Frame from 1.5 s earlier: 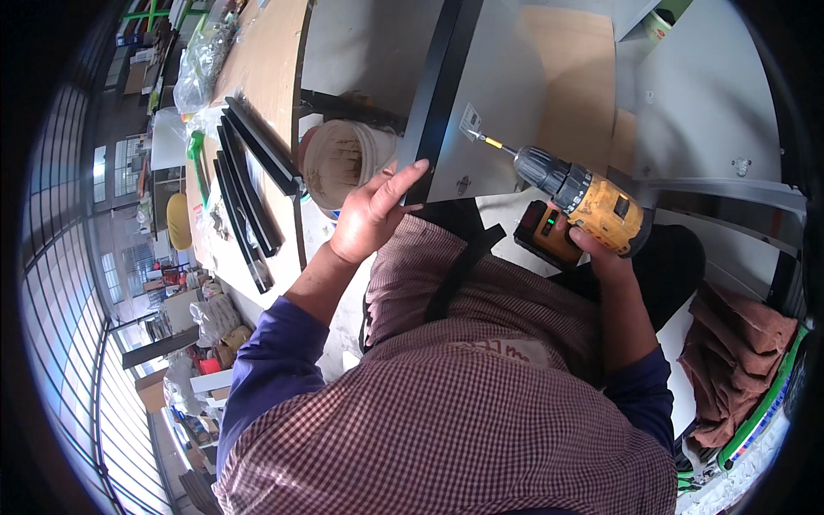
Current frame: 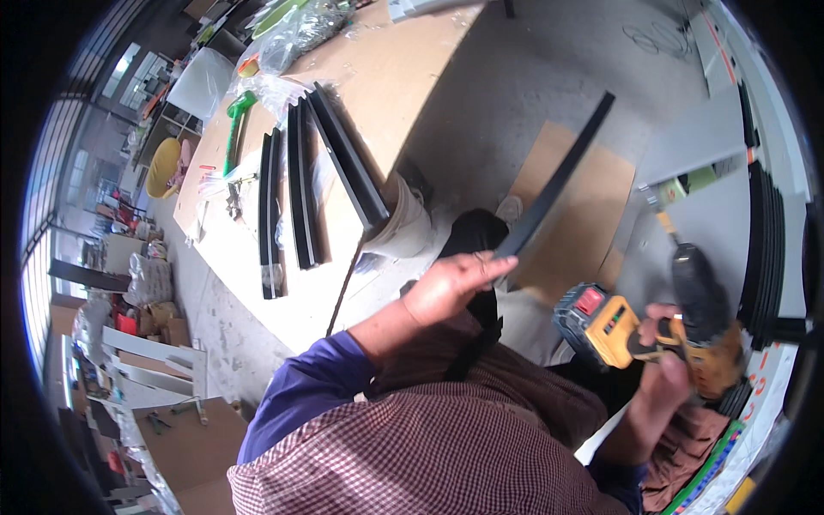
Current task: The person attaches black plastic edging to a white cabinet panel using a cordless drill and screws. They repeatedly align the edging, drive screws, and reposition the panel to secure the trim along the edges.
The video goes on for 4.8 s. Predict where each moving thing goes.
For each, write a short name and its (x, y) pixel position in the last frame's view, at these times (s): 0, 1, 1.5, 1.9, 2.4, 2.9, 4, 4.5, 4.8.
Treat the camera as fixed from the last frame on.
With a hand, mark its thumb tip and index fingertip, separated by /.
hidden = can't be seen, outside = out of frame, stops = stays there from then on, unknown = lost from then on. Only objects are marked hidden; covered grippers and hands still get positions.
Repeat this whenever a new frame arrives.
yellow and black cordless drill: (682, 337) (341, 30) (370, 105) stops
white cabinet panel: (538, 206) (525, 213) (552, 195) (549, 206) (555, 205) (552, 206) (553, 204) (573, 206) (574, 175)
black edging strip: (559, 178) (546, 232) (572, 185) (564, 202) (571, 201) (568, 203) (571, 204) (591, 208) (588, 176)
left hand: (482, 289)/(515, 262) (495, 293)/(529, 273) (498, 296)/(521, 266) (505, 294)/(508, 250) (508, 293)/(511, 263) (507, 293)/(513, 265) (503, 291)/(515, 264) (508, 244)/(501, 215) (555, 241)/(541, 189)
right hand: (665, 354)/(672, 299) (349, 36)/(355, 26) (591, 74)/(612, 62) (608, 87)/(610, 105) (614, 86)/(614, 102) (615, 89)/(615, 102) (616, 90)/(615, 105) stops

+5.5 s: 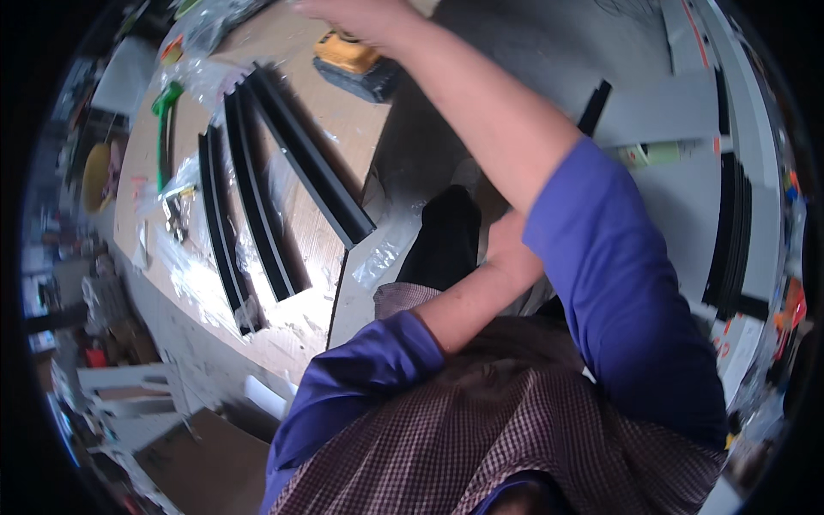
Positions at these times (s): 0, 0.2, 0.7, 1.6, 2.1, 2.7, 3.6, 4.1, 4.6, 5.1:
yellow and black cordless drill: (354, 54) (344, 24) (713, 282) (526, 319) (519, 321) (515, 323) (517, 326) (522, 328) stops
white cabinet panel: (590, 143) (600, 138) (532, 217) (547, 200) (550, 203) (549, 202) (553, 205) (552, 206) (554, 203) (549, 196)
black edging strip: (592, 113) (591, 119) (552, 151) (528, 155) (528, 159) stops
left hand: (549, 235)/(541, 222) (555, 233)/(544, 214) (522, 202)/(518, 180) (509, 208)/(496, 174) (516, 215)/(494, 200) (515, 214)/(497, 202) (521, 216)/(500, 204) (525, 219)/(500, 204) (522, 218)/(503, 210) (516, 217)/(500, 207)
right hand: outside outside (756, 320)/(761, 272) (535, 340)/(546, 315) (525, 337)/(535, 310) (521, 338)/(531, 308) (523, 338)/(534, 308) (529, 338)/(535, 302) (540, 335)/(540, 303) (533, 328)/(535, 303)

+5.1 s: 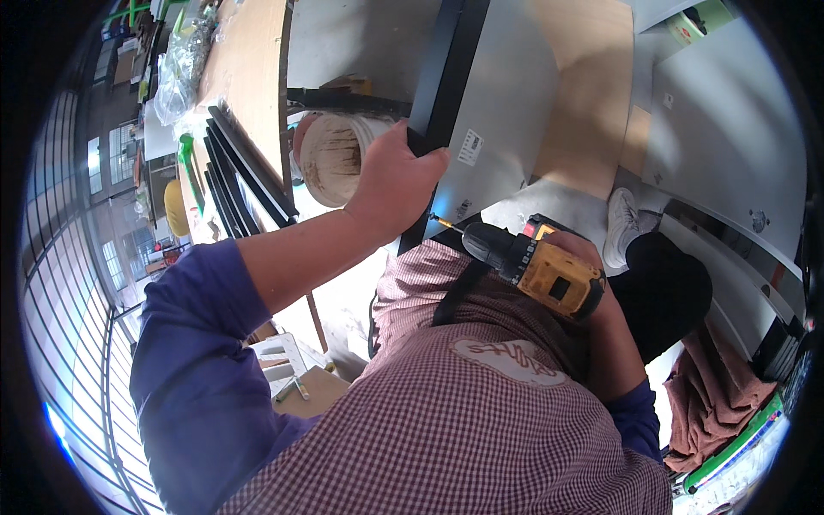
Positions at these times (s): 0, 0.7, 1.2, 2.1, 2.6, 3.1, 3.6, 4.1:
yellow and black cordless drill: (546, 273) (547, 258) (552, 236) (560, 230) (561, 232) (559, 238) (558, 245) (668, 220)
white cabinet panel: (500, 106) (495, 109) (490, 119) (482, 126) (483, 114) (481, 114) (508, 83) (506, 112)
black edging strip: (443, 77) (443, 80) (445, 84) (443, 89) (444, 90) (449, 90) (444, 43) (413, 140)
left hand: (444, 152)/(436, 142) (444, 152)/(428, 147) (448, 144)/(433, 135) (374, 132)/(432, 119) (425, 228)/(413, 220) (420, 230)/(413, 230) (442, 140)/(433, 119) (412, 252)/(400, 236)
right hand: (532, 286)/(535, 251) (529, 278)/(532, 243) (541, 263)/(550, 223) (545, 248)/(551, 221) (544, 252)/(549, 226) (544, 258)/(549, 231) (544, 262)/(550, 231) (638, 219)/(656, 205)

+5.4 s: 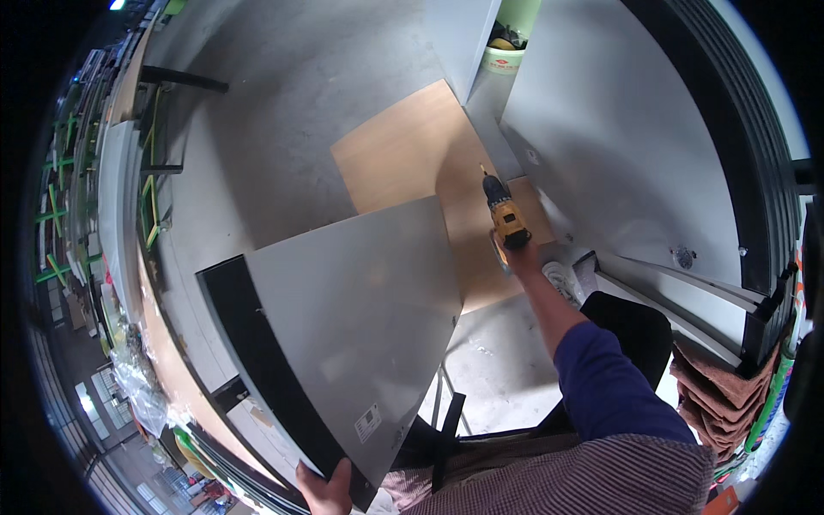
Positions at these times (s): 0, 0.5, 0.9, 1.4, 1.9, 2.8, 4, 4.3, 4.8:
yellow and black cordless drill: (507, 225) (505, 234) (495, 233) (495, 233) (495, 233) (508, 233) (470, 402) (462, 398) (458, 397)
white cabinet panel: (360, 315) (357, 301) (373, 338) (386, 393) (377, 393) (340, 308) (346, 349) stops
black edging strip: (268, 380) (260, 371) (317, 410) (346, 449) (337, 440) (234, 367) (274, 360) stops
left hand: (344, 464)/(317, 437) (338, 459)/(326, 438) (381, 484)/(362, 468) (413, 497)/(368, 482) (403, 494)/(365, 479) (315, 434)/(293, 415) (311, 389)/(297, 367) stops
right hand: (500, 241)/(505, 227) (517, 247)/(514, 238) (436, 263)/(428, 241) (316, 398)/(290, 381) (306, 378)/(259, 366) (514, 226)/(507, 219) (468, 441)/(459, 415) (458, 433)/(449, 407) (453, 433)/(444, 410)

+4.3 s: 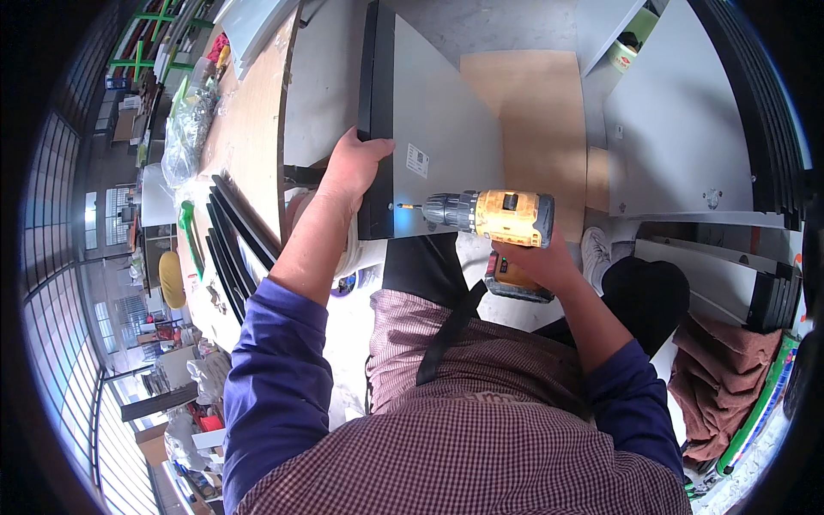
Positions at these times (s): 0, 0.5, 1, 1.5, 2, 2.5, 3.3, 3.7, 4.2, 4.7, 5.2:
yellow and black cordless drill: (507, 225) (504, 224) (507, 220) (509, 223) (511, 223) (512, 221) (525, 216) stops
white cabinet panel: (440, 129) (439, 131) (439, 132) (439, 133) (442, 131) (441, 133) (434, 145) stops
black edging strip: (376, 106) (375, 109) (375, 113) (376, 113) (380, 108) (377, 114) (379, 140) (380, 144) (382, 147) (381, 142) (380, 141)
left hand: (390, 142)/(380, 136) (387, 142)/(382, 134) (389, 144)/(382, 139) (386, 143)/(378, 135) (394, 131)/(363, 129) (392, 252)/(388, 198) (396, 238)/(387, 206) (395, 238)/(387, 212) (398, 241)/(363, 197) (401, 242)/(361, 199) (398, 243)/(363, 207)
right hand: (494, 247)/(497, 220) (488, 246)/(490, 221) (497, 249)/(490, 230) (499, 252)/(495, 225) (502, 253)/(500, 227) (504, 250)/(496, 228) (514, 246)/(504, 228) (515, 244)/(504, 221) (517, 243)/(507, 218) (515, 241)/(510, 219) (510, 245)/(503, 215)

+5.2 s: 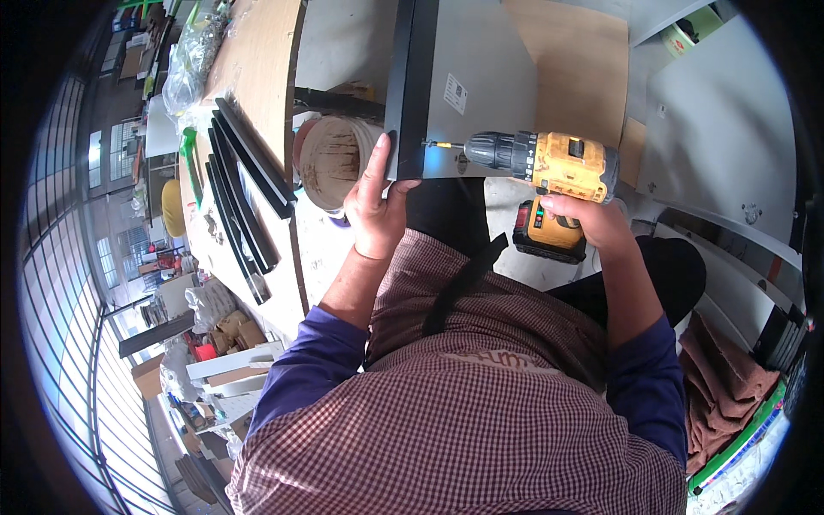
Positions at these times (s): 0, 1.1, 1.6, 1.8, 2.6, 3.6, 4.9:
yellow and black cordless drill: (564, 171) (565, 150) (561, 147) (559, 148) (561, 140) (567, 180) (579, 209)
white cabinet panel: (476, 80) (481, 70) (482, 74) (478, 72) (467, 83) (484, 85) (509, 71)
black edging strip: (412, 64) (415, 59) (412, 61) (407, 61) (404, 72) (433, 67) (444, 75)
left hand: (418, 179)/(384, 136) (430, 127)/(426, 114) (427, 125)/(423, 115) (426, 124)/(424, 113) (418, 129)/(416, 117) (431, 127)/(420, 108) (437, 153)/(428, 143)
right hand: (545, 202)/(540, 167) (556, 181)/(547, 149) (562, 189)/(544, 147) (566, 193)/(546, 147) (556, 171)/(542, 142) (557, 211)/(552, 174) (570, 204)/(561, 179)

